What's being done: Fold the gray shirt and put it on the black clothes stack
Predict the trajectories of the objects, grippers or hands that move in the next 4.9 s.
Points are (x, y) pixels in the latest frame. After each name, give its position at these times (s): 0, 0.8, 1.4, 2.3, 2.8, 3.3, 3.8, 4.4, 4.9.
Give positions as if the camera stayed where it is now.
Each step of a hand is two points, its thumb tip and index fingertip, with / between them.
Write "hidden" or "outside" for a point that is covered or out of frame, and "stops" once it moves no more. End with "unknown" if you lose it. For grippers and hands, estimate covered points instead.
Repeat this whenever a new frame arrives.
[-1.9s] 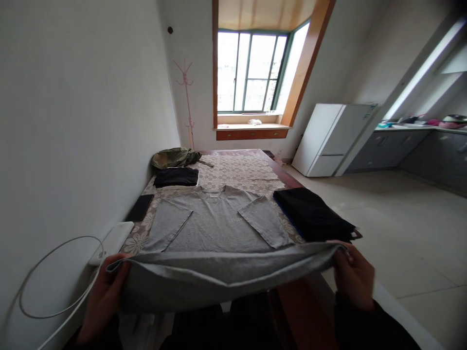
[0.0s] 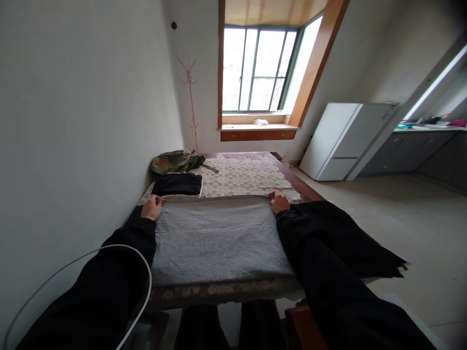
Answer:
gray shirt: (219, 238) (217, 242) (222, 240) (224, 250) (222, 252) (223, 250) (223, 253) (224, 263) (223, 252)
left hand: (162, 200)/(161, 200) (135, 277)/(124, 252) (133, 280)/(127, 262) (126, 303)/(134, 288) (120, 303)/(127, 287) (119, 295)/(125, 285) (127, 309)/(133, 295) (104, 317)/(109, 311) (118, 248)/(121, 245)
right hand: (271, 197)/(271, 194) (318, 277)/(318, 275) (319, 273)/(320, 276) (321, 282)/(324, 272) (323, 297)/(317, 279) (324, 289)/(318, 277) (327, 290)/(319, 278) (344, 302)/(337, 292) (330, 242)/(321, 240)

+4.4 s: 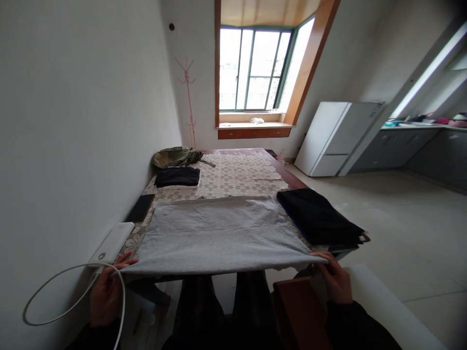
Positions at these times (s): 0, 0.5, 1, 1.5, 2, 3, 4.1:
gray shirt: (219, 235) (219, 226) (218, 218) stops
left hand: (125, 271)/(128, 269) (132, 222)/(134, 222) (160, 204)/(159, 205) (158, 201)/(157, 201) (167, 206)/(169, 200) (216, 214)/(217, 204) (215, 214)/(208, 202)
right hand: (314, 260)/(311, 256) (305, 216)/(300, 216) (272, 199)/(274, 199) (274, 198)/(277, 196) (271, 201)/(271, 194) (219, 213)/(218, 205) (225, 213)/(230, 202)

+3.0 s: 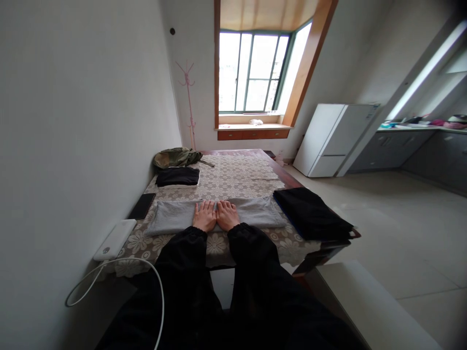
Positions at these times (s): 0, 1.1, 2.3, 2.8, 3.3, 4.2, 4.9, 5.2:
left hand: (214, 211)/(215, 202) (213, 211)/(207, 200) (200, 211)/(194, 201) (185, 210)/(180, 201) (177, 211)/(174, 202) (210, 215)/(205, 204) (245, 228)/(246, 215) (230, 237)/(230, 221)
right hand: (217, 211)/(216, 203) (223, 211)/(227, 200) (232, 209)/(238, 199) (248, 208)/(252, 199) stops

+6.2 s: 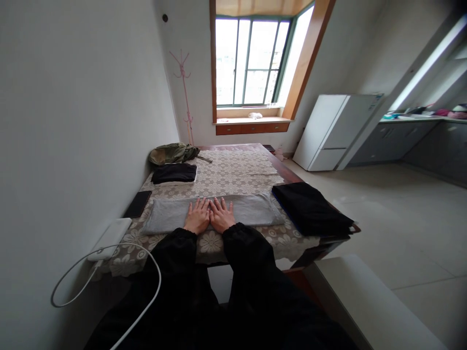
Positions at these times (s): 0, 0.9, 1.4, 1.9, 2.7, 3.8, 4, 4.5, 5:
gray shirt: (212, 212) (212, 212) (212, 212) (210, 211) (212, 210) (228, 205) (232, 207) stops
left hand: (208, 209)/(210, 200) (176, 210)/(171, 200) (160, 216)/(148, 206) (159, 213)/(153, 202) (179, 195)/(175, 181) unknown
right hand: (209, 211)/(209, 200) (247, 207)/(250, 196) (247, 207)/(250, 197) (249, 207)/(248, 200) (230, 192)/(226, 192) (249, 200)/(240, 190) (255, 205)/(247, 193) (258, 209)/(251, 195) (261, 209)/(253, 197)

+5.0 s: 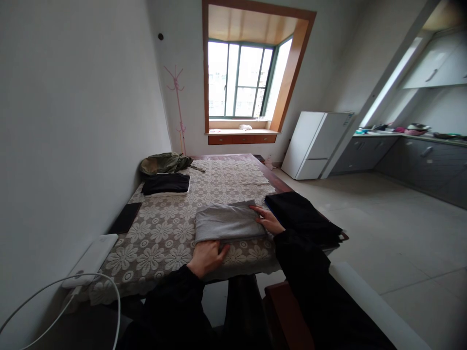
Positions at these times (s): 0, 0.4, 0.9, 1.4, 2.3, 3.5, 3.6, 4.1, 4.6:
left hand: (229, 246)/(222, 246) (229, 260)/(225, 242) (227, 267)/(225, 246) (226, 271)/(224, 250) (216, 228)/(215, 211) (205, 230)/(205, 218) stops
right hand: (256, 221)/(248, 208) (257, 221)/(249, 208) (258, 221)/(252, 207) (259, 220)/(253, 207) (259, 220)/(253, 208) (259, 220)/(252, 208) (259, 220)/(252, 208) (215, 222)/(209, 215) (210, 230)/(204, 218)

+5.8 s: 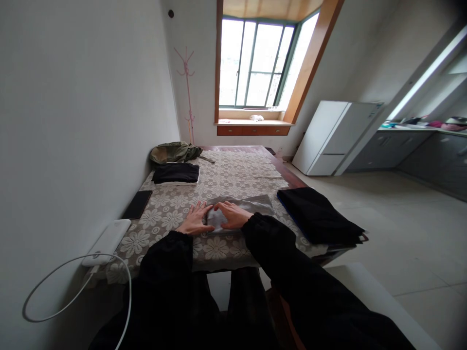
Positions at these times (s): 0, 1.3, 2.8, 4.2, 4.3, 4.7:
right hand: (223, 225)/(214, 211) (216, 232)/(210, 211) (252, 217)/(248, 201) (218, 223)/(218, 206) (218, 223)/(218, 206) unknown

